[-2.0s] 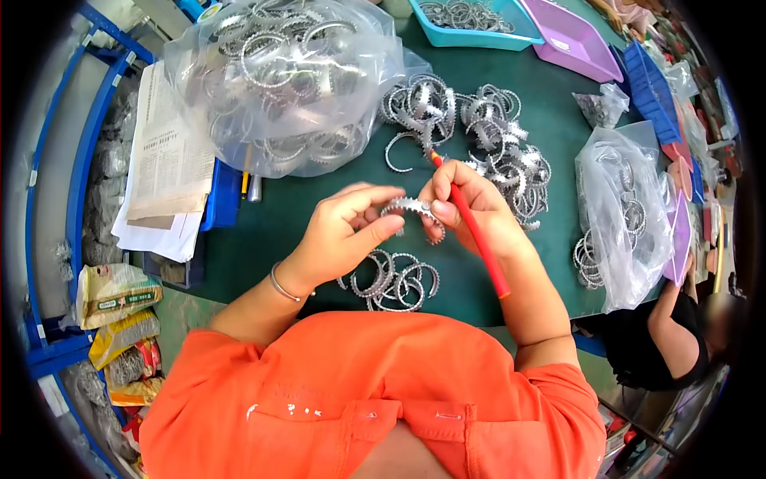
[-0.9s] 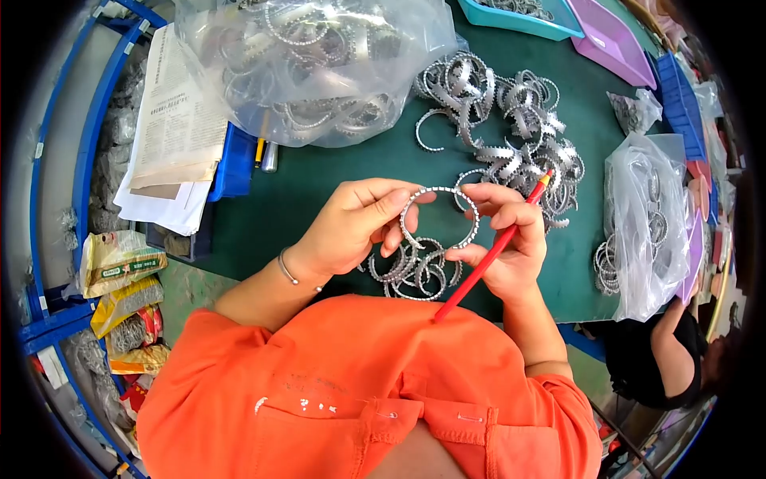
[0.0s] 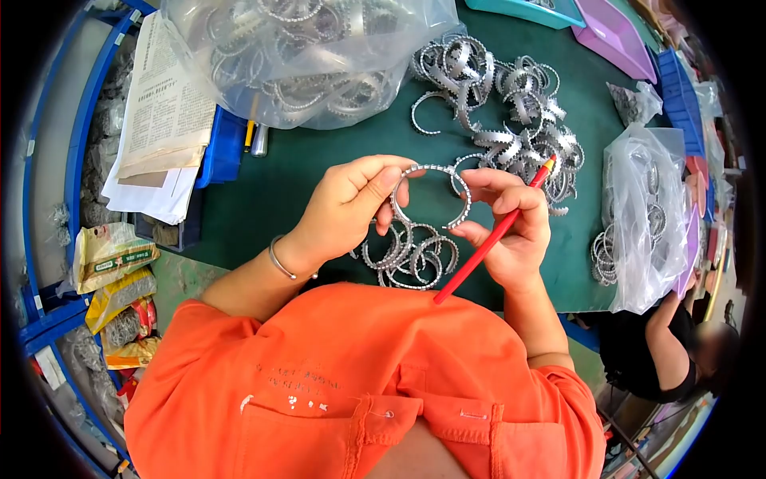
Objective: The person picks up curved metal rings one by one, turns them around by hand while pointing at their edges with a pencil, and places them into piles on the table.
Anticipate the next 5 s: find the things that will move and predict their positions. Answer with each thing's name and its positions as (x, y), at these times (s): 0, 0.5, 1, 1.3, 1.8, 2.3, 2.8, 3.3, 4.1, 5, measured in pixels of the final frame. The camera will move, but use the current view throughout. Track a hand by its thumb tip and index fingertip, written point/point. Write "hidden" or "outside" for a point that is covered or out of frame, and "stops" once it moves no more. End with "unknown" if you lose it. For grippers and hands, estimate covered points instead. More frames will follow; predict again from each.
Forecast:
red pencil: (496, 232) (493, 239) (494, 242) (491, 240) (481, 230) (466, 234) (519, 231) (506, 236) (502, 243) (507, 260)
curved silver metal ring: (431, 198) (436, 205) (436, 211) (435, 210) (430, 204) (437, 189) (449, 195) (443, 193) (445, 203) (441, 208)
left hand: (394, 168)/(419, 172) (395, 175)/(426, 177) (398, 182)/(427, 182) (399, 182)/(427, 179) (400, 183)/(425, 177) (413, 188)/(431, 168) (402, 179)/(429, 175) (398, 173)/(425, 172) (402, 182)/(428, 182) (413, 213)/(421, 177)
right hand: (454, 231)/(496, 205) (449, 248)/(490, 209) (449, 254)/(496, 212) (449, 251)/(493, 213) (440, 237)/(478, 206) (438, 212)/(471, 208) (493, 192)/(508, 191) (494, 193)/(510, 193) (484, 206)/(508, 204) (461, 242)/(513, 243)

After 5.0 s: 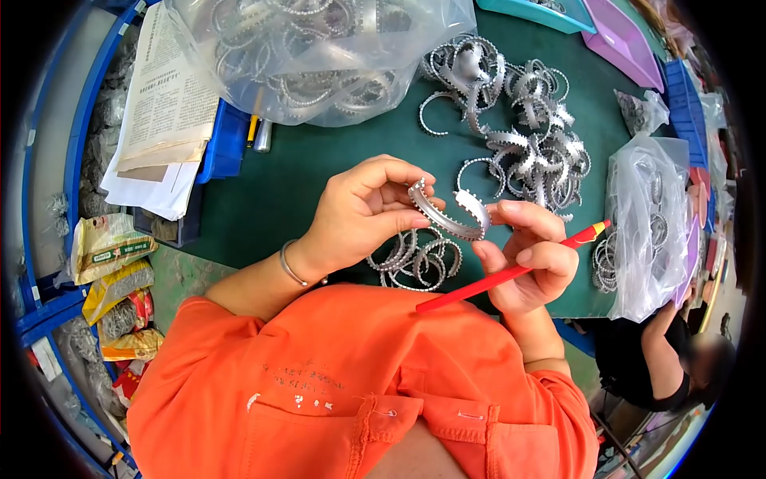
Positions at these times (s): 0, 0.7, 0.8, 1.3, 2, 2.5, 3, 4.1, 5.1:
red pencil: (515, 269) (500, 269) (535, 247) (537, 158) (530, 236) (509, 256) (520, 247) (516, 249) (481, 248)
curved silver metal ring: (450, 213) (486, 255) (523, 100) hidden hidden hidden hidden hidden hidden
curved silver metal ring: hidden hidden hidden (509, 132) (442, 199) (448, 211) (452, 210) (452, 208) (454, 200)
left hand: (420, 217)/(430, 181) (444, 273)/(460, 260) (432, 155)/(447, 138) (363, 50)/outside (421, 183)/(441, 173) (431, 202)/(450, 179) (426, 206)/(440, 179) (424, 204)/(442, 176) (433, 210)/(451, 179)
right hand: (469, 250)/(521, 252) (473, 247)/(494, 218) (521, 206)/(542, 189) (534, 146)/(543, 142) (522, 184)/(527, 181) (483, 212)/(500, 207) (512, 199)/(524, 195) (496, 212)/(516, 207) (454, 220)/(475, 216)

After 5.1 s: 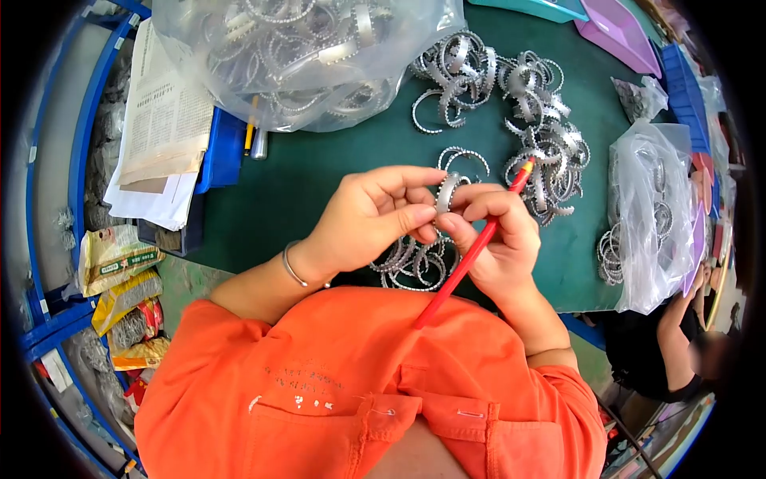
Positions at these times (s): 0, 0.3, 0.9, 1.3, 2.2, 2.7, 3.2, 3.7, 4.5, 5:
red pencil: (476, 245) (525, 241) (513, 242) (514, 240) (517, 244) (523, 261) (522, 244) (514, 247) (546, 239) (500, 167)
curved silver metal ring: (446, 198) (454, 196) (446, 196) (447, 199) (453, 195) (460, 207) (466, 214) (463, 222) hidden hidden
curved silver metal ring: (464, 175) (464, 175) (464, 175) (464, 175) (464, 175) (464, 175) (464, 175) (464, 175) (464, 175) (473, 159)
left hand: (426, 209)/(443, 177) (422, 193)/(434, 165) (410, 188)/(426, 171) (415, 194)/(428, 170) (404, 180)/(427, 174) (414, 213)/(424, 164) (412, 231)/(429, 204) (418, 202)/(446, 199) outside (414, 168)/(427, 141)
right hand: (448, 218)/(468, 213) (498, 202)/(517, 197) (497, 195)/(511, 197) (494, 198)/(514, 196) (498, 202)/(520, 200) (486, 239)/(525, 228) (492, 224)/(530, 203) (480, 226)/(503, 226) (548, 205)/(554, 208) (494, 157)/(504, 152)

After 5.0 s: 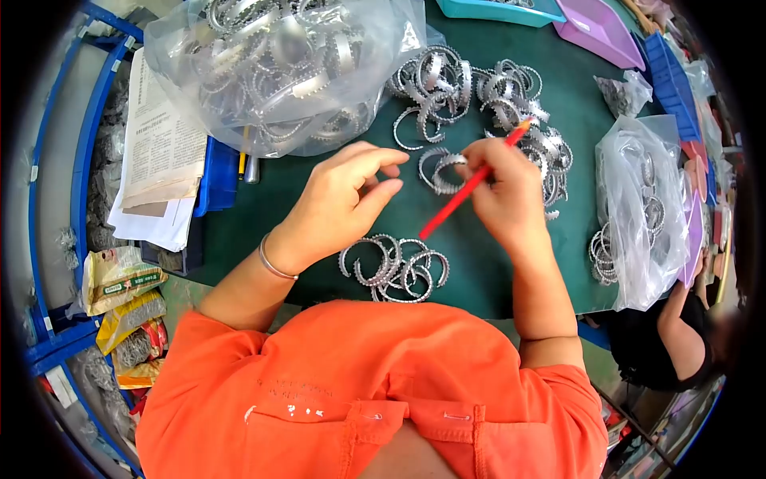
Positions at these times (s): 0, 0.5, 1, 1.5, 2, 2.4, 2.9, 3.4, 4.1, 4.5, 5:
red pencil: (476, 178) (489, 206) (508, 220) (491, 239) (493, 257) (491, 261) (499, 259) (505, 254) (506, 249) (496, 250) (494, 252)
curved silver metal ring: (450, 172) (446, 175) (468, 168) (441, 204) (419, 224) (423, 230) (443, 231) (445, 223) (436, 219) (428, 218) (429, 220)
curved silver metal ring: (439, 170) (432, 201) (438, 221) (439, 178) stops
left hand: (392, 186)/(402, 159) (412, 194)/(416, 154) (432, 213)/(429, 190) (414, 196)/(424, 180) (389, 209)/(401, 204) (397, 219)/(407, 209) (402, 235)/(414, 212) (402, 230)/(416, 225) (389, 209)/(391, 178) (392, 222)/(401, 191) (393, 226)/(404, 195)
right hand: (470, 169)/(479, 163) (468, 183)/(491, 180) (494, 186)/(514, 190) (470, 208)/(490, 207) (465, 240)/(492, 224) (460, 246)/(489, 229) (475, 223)/(499, 223) (483, 216)/(500, 215) (475, 211)/(493, 211) stops

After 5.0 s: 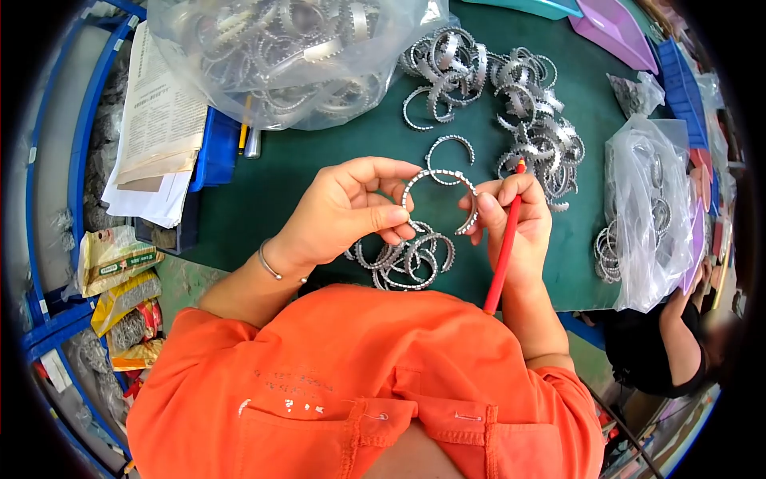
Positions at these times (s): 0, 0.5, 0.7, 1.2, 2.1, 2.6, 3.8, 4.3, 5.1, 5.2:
red pencil: (506, 239) (507, 242) (500, 239) (508, 247) (515, 250) (469, 196) (499, 230) (505, 230) (520, 225) (518, 221)
curved silver metal ring: (439, 202) (442, 205) (439, 202) (441, 199) (417, 127) hidden hidden hidden hidden hidden
curved silver metal ring: (450, 159) (450, 159) (450, 159) (450, 159) (450, 159) (451, 160) (444, 198) (448, 197) (445, 205) (444, 203)
left hand: (403, 206)/(415, 173) (395, 191)/(418, 176) (394, 188)/(414, 184) (401, 211)/(405, 165) (377, 231)/(360, 212) outside (412, 227)/(427, 193) (403, 204)/(417, 196) (401, 192)/(422, 178) (399, 190)/(421, 178)
right hand: (484, 195)/(503, 197) (484, 198)/(503, 201) (479, 207)/(505, 206) (467, 225)/(510, 218) (497, 212)/(506, 179) (464, 182)/(471, 176) (480, 190)/(499, 190) (484, 190)/(503, 191) (488, 192)/(503, 191) (488, 185)/(501, 185)

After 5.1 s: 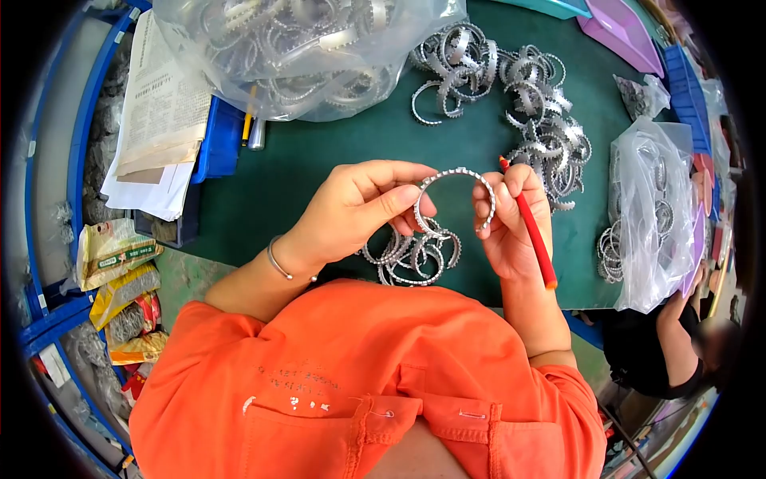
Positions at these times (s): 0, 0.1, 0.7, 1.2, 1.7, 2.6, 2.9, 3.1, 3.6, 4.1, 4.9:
red pencil: (530, 223) (528, 219) (525, 224) (518, 237) (510, 248) (511, 233) (493, 196) (466, 156) (563, 193) (543, 213) (543, 223)
curved silver metal ring: (455, 201) (454, 199) (450, 201) (450, 202) (448, 197) (475, 223) hidden hidden hidden hidden hidden
curved silver metal ring: hidden hidden hidden hidden hidden hidden hidden hidden (526, 103) (493, 155) (466, 197)
curved silver metal ring: hidden hidden hidden hidden hidden hidden hidden hidden (456, 146) (459, 193) (420, 159)
left hand: (412, 187)/(433, 173) (410, 185)/(432, 173) (406, 178)/(428, 174) (404, 187)/(424, 178) (406, 191)/(419, 178) (439, 265)/(441, 233) unknown
right hand: (500, 189)/(514, 189) (499, 182)/(511, 182) (494, 187)/(508, 184) (491, 199)/(514, 197) (483, 216)/(510, 214) (479, 216)/(502, 186) (474, 168)/(483, 162) (457, 144)/(468, 138) (537, 145)/(567, 153) (521, 170)/(537, 170) (511, 184)/(519, 183)

